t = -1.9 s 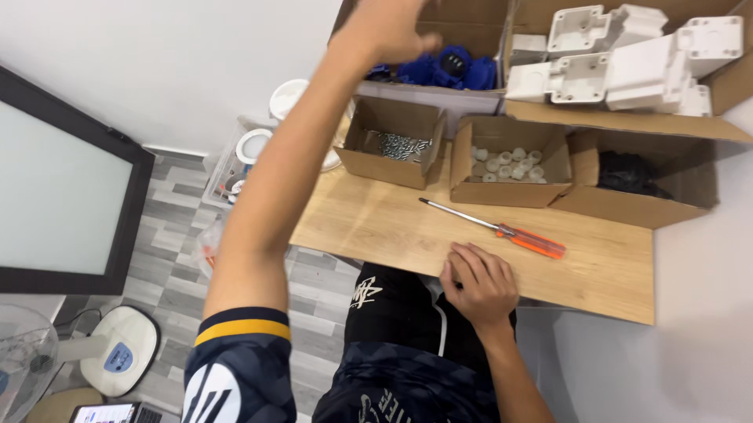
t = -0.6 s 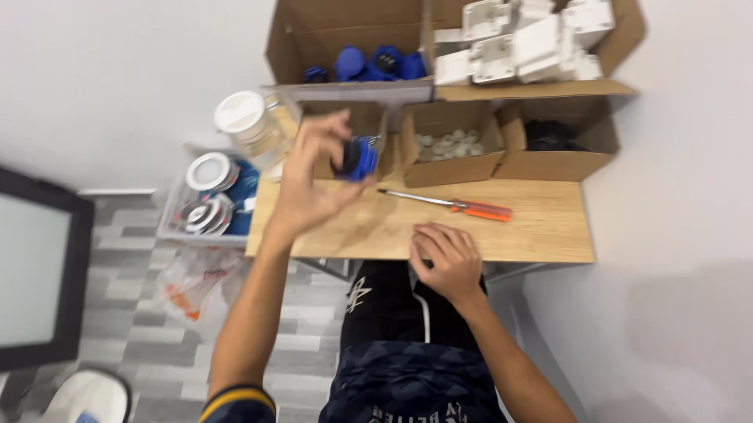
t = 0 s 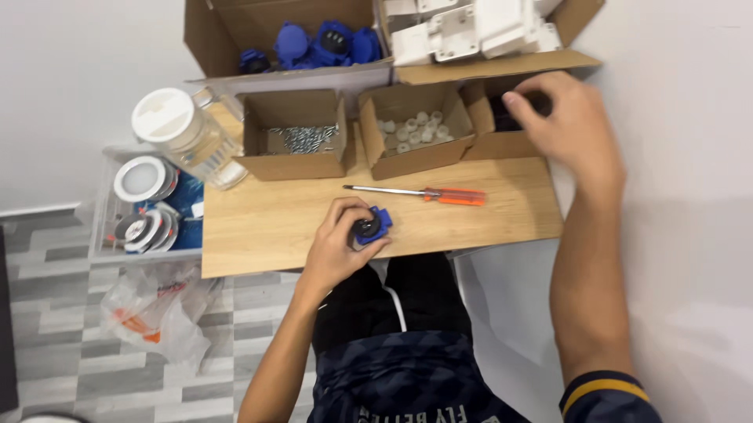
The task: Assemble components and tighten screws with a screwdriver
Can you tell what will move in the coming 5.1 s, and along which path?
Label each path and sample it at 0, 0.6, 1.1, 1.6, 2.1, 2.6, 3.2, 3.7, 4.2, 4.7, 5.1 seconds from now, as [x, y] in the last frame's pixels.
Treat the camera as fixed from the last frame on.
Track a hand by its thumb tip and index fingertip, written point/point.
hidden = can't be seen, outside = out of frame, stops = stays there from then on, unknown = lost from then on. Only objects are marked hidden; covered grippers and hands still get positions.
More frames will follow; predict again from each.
black rubber gasket: hidden hidden hidden [536, 110] [437, 218] [374, 241] [367, 216] [368, 216] [370, 216] stops
left hand: [389, 241]/[371, 220] [390, 234]/[368, 207] [391, 232]/[369, 208] [395, 235]/[362, 216] [374, 241]/[351, 229] [365, 247]/[367, 247] [360, 229]/[362, 225] [364, 230]/[363, 227] [374, 238]/[369, 224] [372, 238]/[368, 225] [370, 236]/[368, 237]
right hand: [511, 96]/[515, 93] [515, 114]/[511, 102] [525, 103]/[522, 94] [546, 115]/[558, 105] [450, 214]/[457, 206] [388, 243]/[385, 242] [386, 221]/[378, 218] [383, 221]/[378, 218] [383, 224]/[380, 220] [383, 230]/[380, 228] [384, 230]/[382, 232]

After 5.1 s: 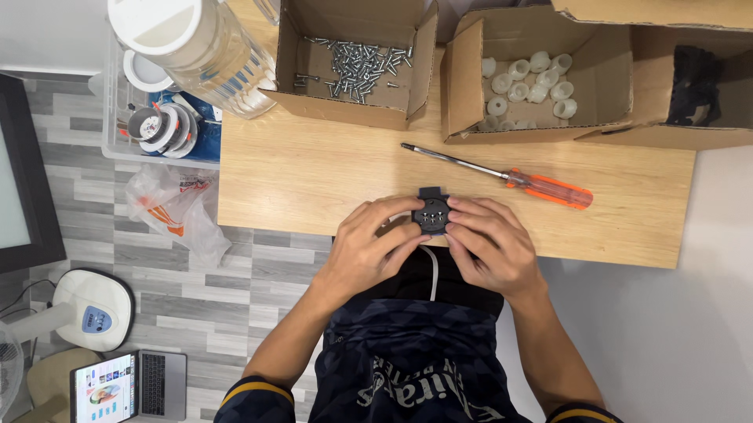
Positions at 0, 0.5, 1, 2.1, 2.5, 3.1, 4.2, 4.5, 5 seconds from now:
blue socket with black core: [432, 211] [430, 216] [431, 221] [442, 225] [447, 227] [445, 224] [412, 207] [403, 200] [391, 210]
black rubber gasket: [432, 213] [430, 217] [431, 222] [443, 224] [448, 226] [445, 222] [411, 206] [403, 201] [391, 210]
white plastic housing: outside outside outside outside outside outside outside [490, 214] [454, 223]
left hand: [425, 233]/[422, 234] [420, 236]/[419, 238] [416, 241]/[415, 241] [435, 242]/[438, 216] [436, 227]/[440, 225] [444, 244]/[463, 196] [428, 234]/[406, 178] [424, 229]/[393, 170] [408, 229]/[381, 179]
right hand: [443, 227]/[442, 231] [448, 230]/[445, 239] [446, 237]/[445, 242] [456, 216]/[455, 214] [462, 220]/[461, 219] [463, 215]/[464, 212] [705, 31]/outside [476, 242]/[502, 181] [448, 245]/[461, 197]

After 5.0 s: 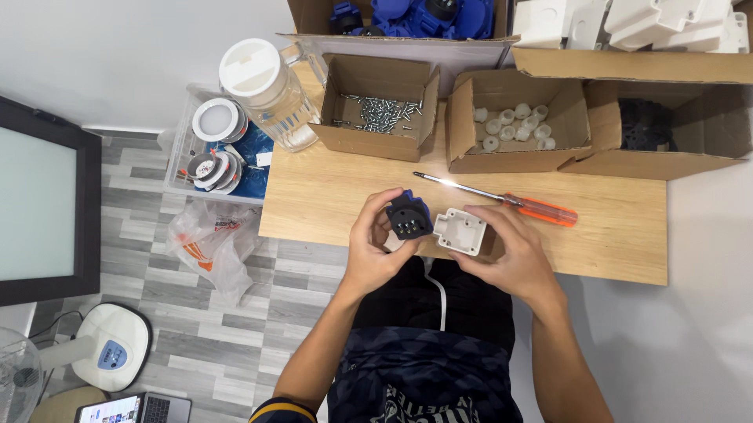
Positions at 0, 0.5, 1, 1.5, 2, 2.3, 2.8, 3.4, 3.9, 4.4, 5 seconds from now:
blue socket with black core: [408, 216] [459, 249] [492, 227] [460, 229] [455, 230] [454, 231] [456, 232] [458, 230] [461, 228] [449, 224] [437, 219]
black rubber gasket: [408, 217] [459, 249] [486, 227] hidden hidden hidden hidden hidden hidden hidden hidden
white plastic housing: [461, 231] [458, 231] [454, 230] [447, 232] [447, 233] [448, 233] [452, 234] [457, 235] [460, 230] [448, 227] [437, 223]
left hand: [422, 235]/[400, 190] [468, 271]/[464, 214] [463, 264]/[462, 193] [455, 256]/[452, 202] [454, 255]/[450, 205] [456, 256]/[450, 204] [458, 258]/[451, 207] [463, 252]/[462, 205] [464, 246]/[472, 218] [461, 240]/[458, 207] [468, 259]/[431, 203]
right hand: [456, 252]/[465, 206] [494, 256]/[476, 214] [486, 252]/[504, 203] [454, 249]/[454, 214] [451, 251]/[448, 218] [449, 254]/[445, 222] [456, 253]/[453, 235] [455, 258]/[472, 214] [459, 249]/[468, 221] [469, 249]/[482, 211] [494, 124]/[486, 119]

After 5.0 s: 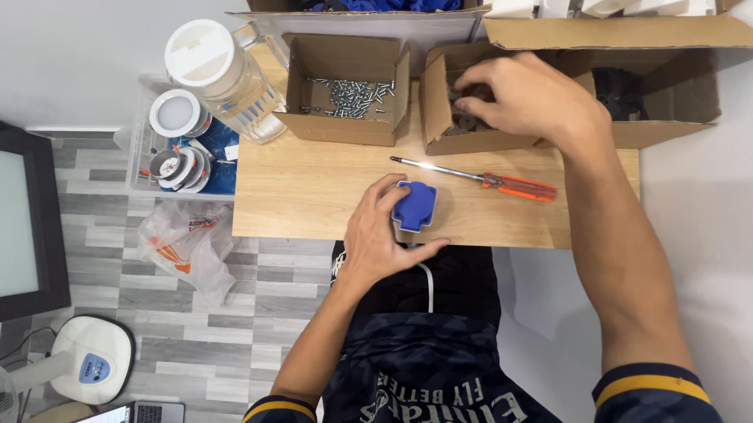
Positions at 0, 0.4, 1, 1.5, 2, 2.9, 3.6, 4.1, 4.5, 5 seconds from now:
blue socket with black core: [414, 204] [422, 203] [422, 206] [424, 207] [423, 206] [428, 209] [420, 209] [420, 212] [421, 215] [421, 230]
small white plastic cap: hidden hidden hidden hidden [461, 96] [496, 212] [459, 215] [454, 215] [452, 216] [451, 220]
left hand: [448, 243]/[406, 188] [427, 235]/[405, 188] [443, 235]/[405, 178] [437, 232]/[405, 181] [437, 231]/[403, 179] [443, 239]/[437, 186] [440, 232]/[422, 187] [438, 235]/[422, 190] [438, 239]/[422, 194] [435, 232]/[429, 219]
right hand: [465, 101]/[457, 96] [477, 98]/[479, 95] [475, 99]/[462, 92] [465, 99]/[462, 92] [473, 98]/[457, 91] [489, 223]/[499, 200] [458, 220]/[459, 206] [455, 218]/[451, 208] stops

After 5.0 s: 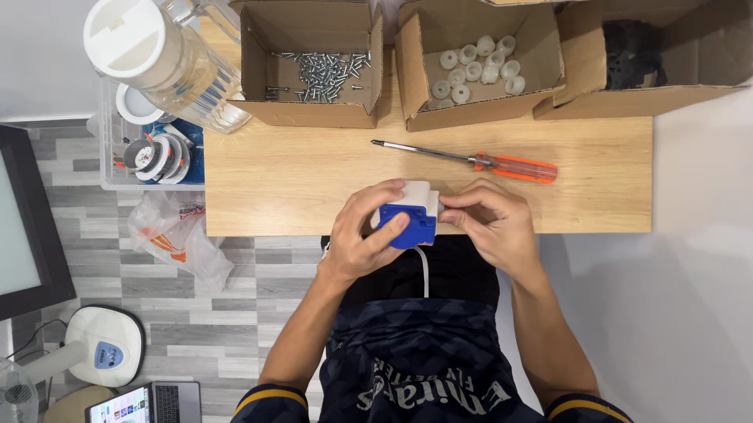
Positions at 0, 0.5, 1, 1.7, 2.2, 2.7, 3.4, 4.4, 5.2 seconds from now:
blue socket with black core: [406, 226] [404, 240] [406, 251] [392, 226] [384, 206] [388, 200] [387, 198] [376, 206] [376, 206]
white plastic housing: [412, 200] [412, 208] [415, 215] [396, 198] [384, 206] [388, 203] [387, 200] [376, 211] [376, 211]
small white plastic cap: [441, 209] [442, 218] [446, 223] [424, 203] hidden hidden hidden hidden hidden
orange-handled screwdriver: [469, 160] [469, 160] [469, 160] [469, 160] [475, 168] [473, 98] [379, 56] [507, 130] [509, 169]
small silver screw: hidden hidden hidden hidden hidden hidden [310, 54] [326, 99] [336, 157]
left hand: [423, 226]/[414, 215] [411, 233]/[407, 236] [409, 242]/[409, 246] [411, 232]/[397, 221] [413, 228]/[378, 189] [416, 224]/[381, 181] [416, 220]/[380, 178] [346, 146]/[316, 118] [349, 157]/[343, 142]
right hand: [441, 209]/[442, 199] [466, 207]/[453, 210] [443, 229]/[441, 222] [461, 193]/[472, 187] [498, 183]/[503, 170] [541, 119]/[586, 94] [404, 59]/[413, 42] [610, 153]/[649, 128] [609, 199]/[644, 173]

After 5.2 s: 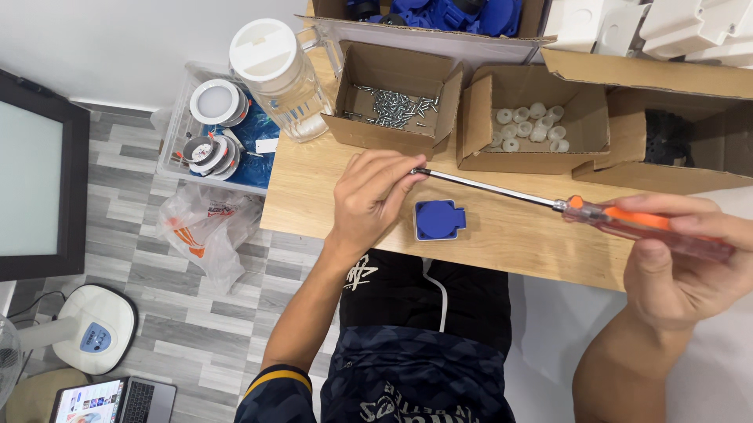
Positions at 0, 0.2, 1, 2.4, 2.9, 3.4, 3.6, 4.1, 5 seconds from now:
blue socket with black core: [439, 220] [439, 220] [439, 220] [457, 223] [455, 223] [455, 225] [456, 224] [453, 225] [452, 229]
white plastic housing: [438, 223] [438, 223] [438, 223] [455, 226] [454, 227] [454, 228] stops
orange-handled screwdriver: [562, 207] [556, 210] [545, 214] [542, 173] [539, 177] [526, 186] [523, 183] [519, 184] [519, 189]
small silver screw: [414, 172] [412, 175] [414, 193] [478, 203] [476, 219] [479, 227] stops
left hand: [423, 174]/[422, 160] [419, 177]/[420, 167] [419, 194]/[422, 188] [482, 256]/[477, 206] [481, 255]/[473, 208] [482, 257]/[474, 209] [483, 256]/[475, 209] [481, 256]/[471, 210] [478, 260]/[472, 215]
right hand: [652, 243]/[684, 226] [639, 247]/[667, 233] [622, 246]/[642, 222] [554, 160]/[626, 90] [556, 141]/[615, 74] [552, 164]/[580, 86] [534, 166]/[569, 82] [482, 139]/[557, 95] [502, 142]/[547, 93]

